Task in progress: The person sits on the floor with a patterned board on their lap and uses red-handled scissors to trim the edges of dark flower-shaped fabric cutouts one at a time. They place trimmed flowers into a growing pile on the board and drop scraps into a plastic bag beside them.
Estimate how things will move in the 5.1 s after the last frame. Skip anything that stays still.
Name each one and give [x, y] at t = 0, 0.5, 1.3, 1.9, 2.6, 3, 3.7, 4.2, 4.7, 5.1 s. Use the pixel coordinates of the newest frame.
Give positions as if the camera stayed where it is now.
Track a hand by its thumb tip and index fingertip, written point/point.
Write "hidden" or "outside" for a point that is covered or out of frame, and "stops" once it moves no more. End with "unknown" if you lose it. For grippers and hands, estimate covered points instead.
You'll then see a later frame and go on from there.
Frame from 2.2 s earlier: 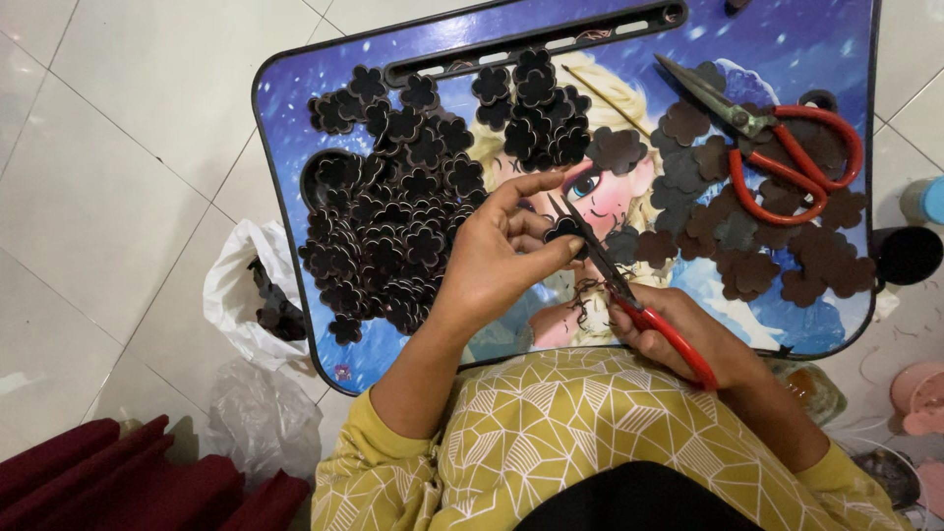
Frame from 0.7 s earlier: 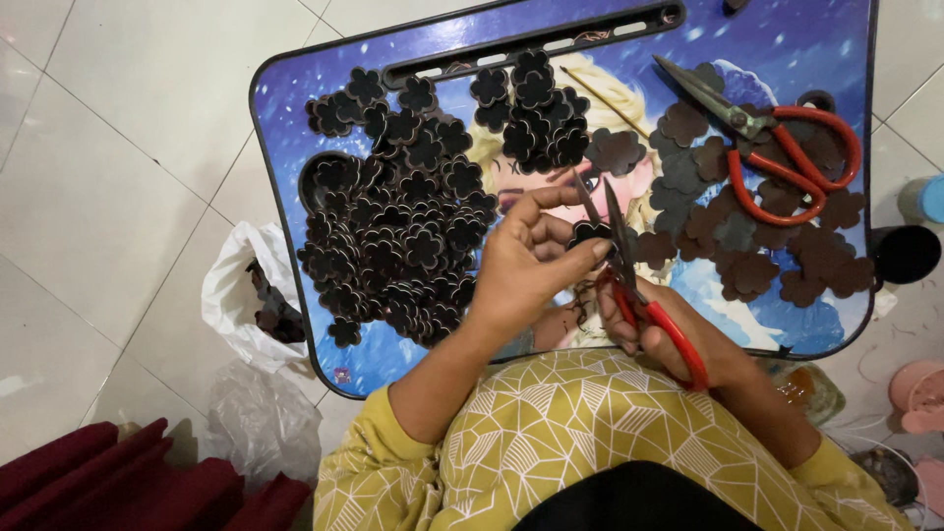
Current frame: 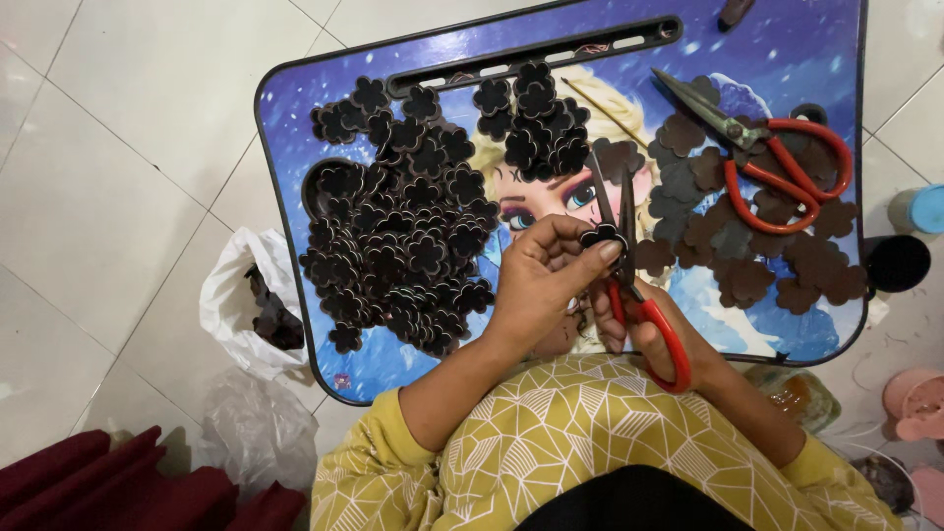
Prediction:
red-handled scissors with dark blades: [627, 274] [650, 257] [648, 254] [647, 257] [702, 262] [709, 241] [720, 238] [716, 239] [700, 251] [702, 249]
black flower cutout: [602, 242] [584, 224] [581, 209] [581, 191] hidden hidden hidden hidden hidden hidden
large heap of black flower cutouts: [398, 230] [398, 230] [398, 230] [398, 230] [398, 230] [411, 230] [395, 235] [418, 225] stops
left hand: [606, 251]/[596, 240] [585, 238]/[578, 212] [529, 204]/[572, 188] [567, 189]/[573, 165] [330, 147]/[299, 111] [406, 103]/[399, 47] [303, 222]/[276, 184] [412, 311]/[344, 274] [422, 323]/[363, 275] [425, 325]/[371, 271]
right hand: [655, 331]/[601, 313] [694, 305]/[606, 289] [688, 290]/[606, 293] [690, 296]/[607, 293] [732, 295]/[654, 307] [741, 276]/[655, 286] [760, 235]/[669, 259] [763, 219]/[675, 250] [772, 250]/[684, 277] [768, 259]/[682, 287]

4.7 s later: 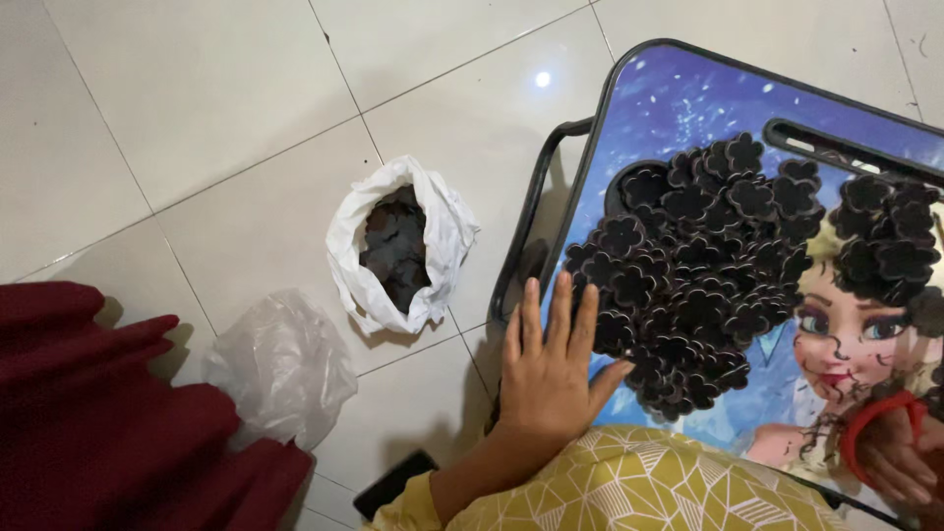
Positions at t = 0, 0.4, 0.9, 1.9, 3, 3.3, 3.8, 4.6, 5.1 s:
red-handled scissors with dark blades: [900, 413] [905, 413] [927, 396] [884, 406] [881, 425] [883, 425] [879, 424] [868, 418] [864, 416]
black flower cutout: hidden hidden hidden [775, 307] [877, 378] [877, 378] [869, 375] [860, 368] [853, 366]
left hand: [625, 365]/[587, 287] [622, 367]/[594, 287] [667, 324]/[617, 302] [775, 314]/[755, 275] [880, 387]/[878, 350] [879, 389]/[875, 349] [875, 387]/[865, 347] [863, 379]/[859, 341] [859, 377]/[853, 331]
right hand: outside/[867, 428] outside/[863, 437] outside/[863, 423] [937, 482]/[799, 414] [942, 506]/[802, 426] outside/[799, 419] outside/[797, 432] outside/[797, 436] [927, 483]/[806, 449]

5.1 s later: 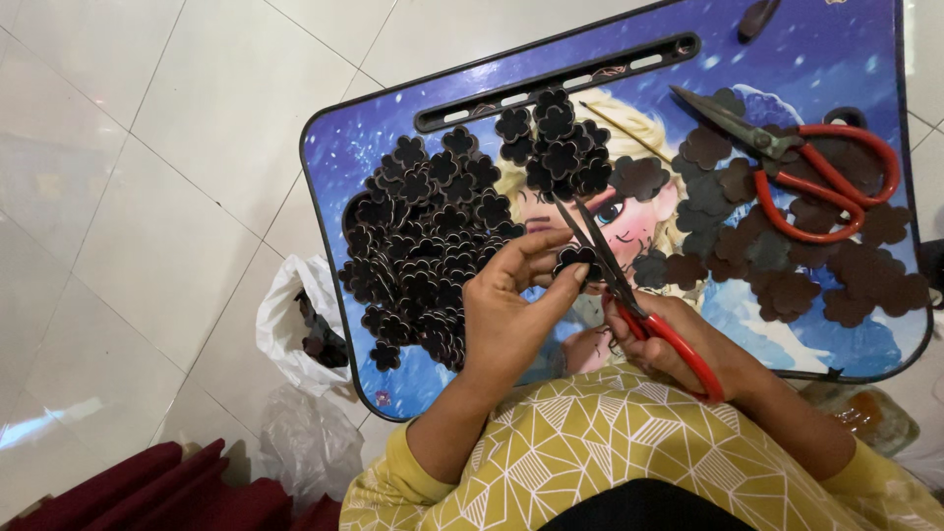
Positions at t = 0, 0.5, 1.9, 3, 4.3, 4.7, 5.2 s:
left hand: [580, 272]/[567, 234] [572, 274]/[551, 235] [561, 267]/[541, 226] [576, 263]/[568, 247] [592, 272]/[580, 251] [589, 272]/[578, 247] [583, 271]/[576, 250]
right hand: [647, 339]/[625, 342] [653, 350]/[632, 348] [650, 348]/[599, 323] [647, 348]/[589, 323] [650, 346]/[611, 337] [650, 345]/[616, 339] [650, 343]/[625, 343]

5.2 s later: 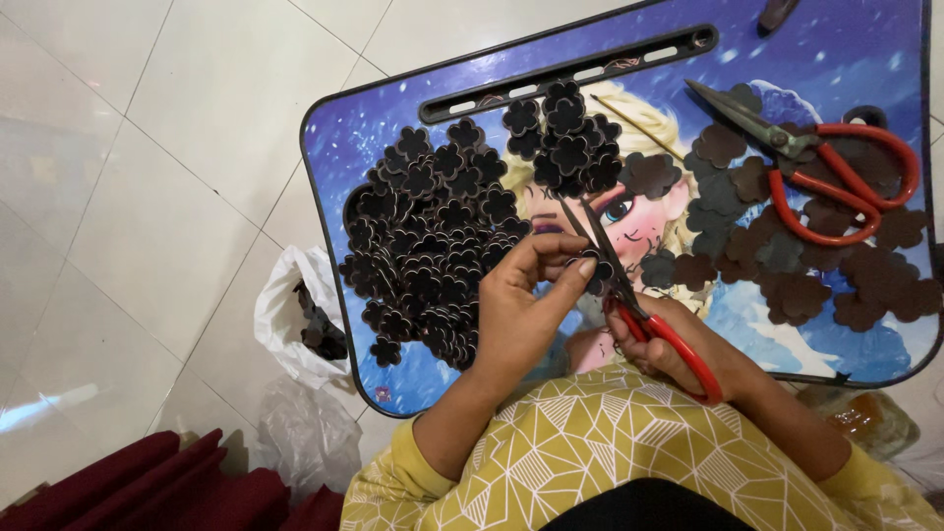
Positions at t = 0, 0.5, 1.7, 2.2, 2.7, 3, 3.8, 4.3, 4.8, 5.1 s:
black flower cutout: [588, 270] [589, 274] [586, 276] [586, 277] [580, 277] [575, 275] [571, 246] [583, 256] [593, 262] [589, 264]
left hand: [589, 270]/[583, 248] [590, 269]/[572, 246] [582, 269]/[565, 240] [583, 271]/[566, 243] [575, 269]/[560, 243] [571, 267]/[556, 246] [573, 257]/[560, 213] [582, 261]/[578, 237] [596, 266]/[586, 243] [594, 265]/[585, 242]
right hand: [657, 345]/[630, 343] [662, 353]/[605, 334] [663, 357]/[613, 342] [655, 353]/[626, 347] [660, 356]/[634, 352] [659, 362]/[649, 353] [657, 349]/[600, 317] [649, 352]/[601, 318] [649, 345]/[620, 331] [645, 344]/[624, 333]

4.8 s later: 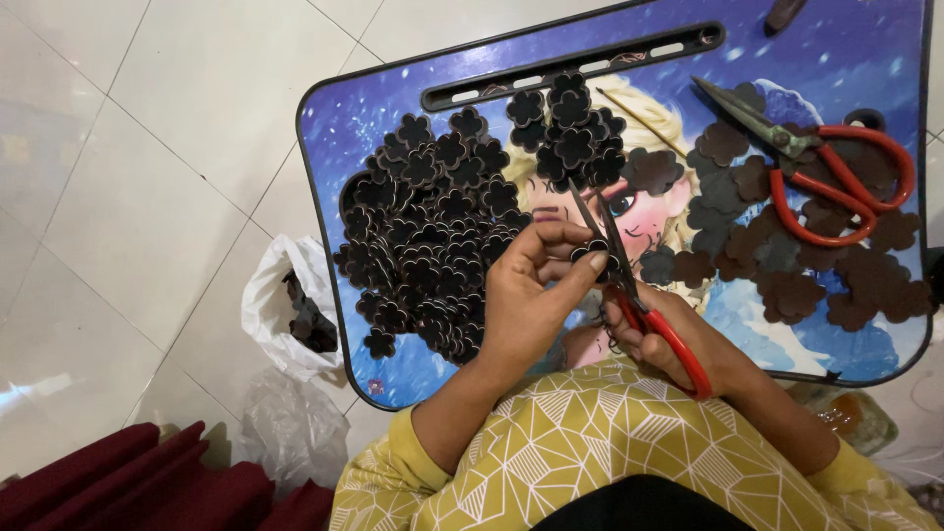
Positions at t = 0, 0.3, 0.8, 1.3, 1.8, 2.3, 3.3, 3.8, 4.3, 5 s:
black flower cutout: [593, 257] [589, 258] [584, 258] [591, 257] [592, 259] [587, 259] [590, 262] [582, 260] [573, 261] [567, 258]
left hand: [596, 260]/[586, 237] [594, 260]/[585, 237] [587, 260]/[580, 235] [593, 261]/[585, 238] [595, 261]/[585, 241] [591, 263]/[582, 240] [594, 266]/[588, 240] [587, 263]/[575, 234] [581, 263]/[566, 228] [568, 259]/[556, 234]
right hand: [648, 340]/[617, 327] [645, 340]/[621, 329] [650, 341]/[624, 333] [660, 344]/[606, 324] [656, 338]/[614, 329] [656, 343]/[611, 327] [657, 343]/[604, 324] [654, 344]/[623, 335] [657, 346]/[629, 342] [665, 349]/[633, 343]

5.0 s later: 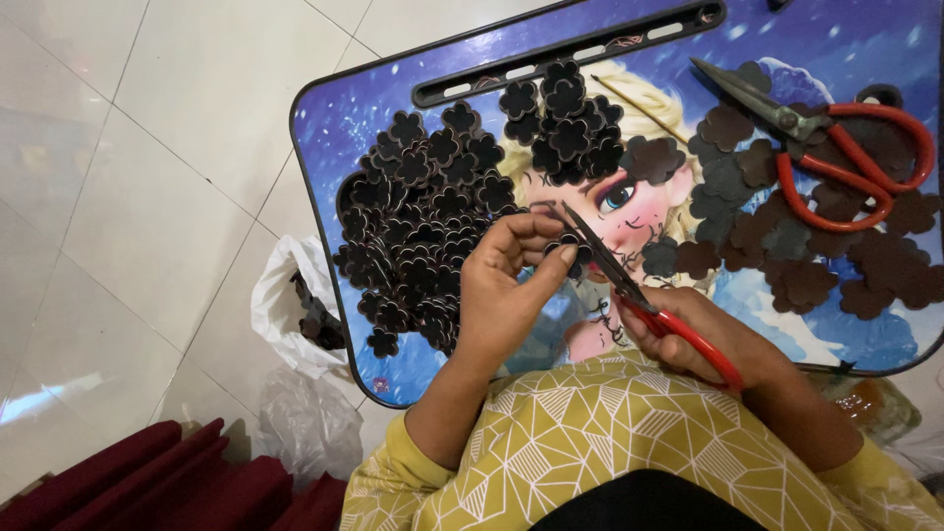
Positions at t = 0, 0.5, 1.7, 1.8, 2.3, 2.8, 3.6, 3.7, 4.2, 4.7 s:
red-handled scissors with dark blades: [625, 286] [643, 274] [630, 282] [631, 282] [630, 278] [627, 282] [624, 287] [623, 287] [622, 271] [633, 266]
black flower cutout: [566, 252] [564, 237] [587, 238] [588, 238] [586, 234] [574, 234] [564, 234] [566, 236] [595, 246] [595, 242]
left hand: [568, 254]/[555, 229] [559, 246]/[536, 197] [585, 246]/[564, 235] [586, 246]/[565, 235] [583, 247]/[562, 231] [573, 242]/[558, 218] [561, 238]/[545, 212] [563, 241]/[546, 213] [600, 255]/[588, 238] [596, 251]/[584, 238]
right hand: [667, 344]/[637, 336] [679, 333]/[624, 318] [644, 343]/[607, 308] [646, 340]/[612, 312] [644, 337]/[620, 315] [647, 341]/[634, 328] [649, 346]/[639, 337] [649, 347]/[635, 335] [659, 335]/[600, 311] [655, 324]/[618, 312]

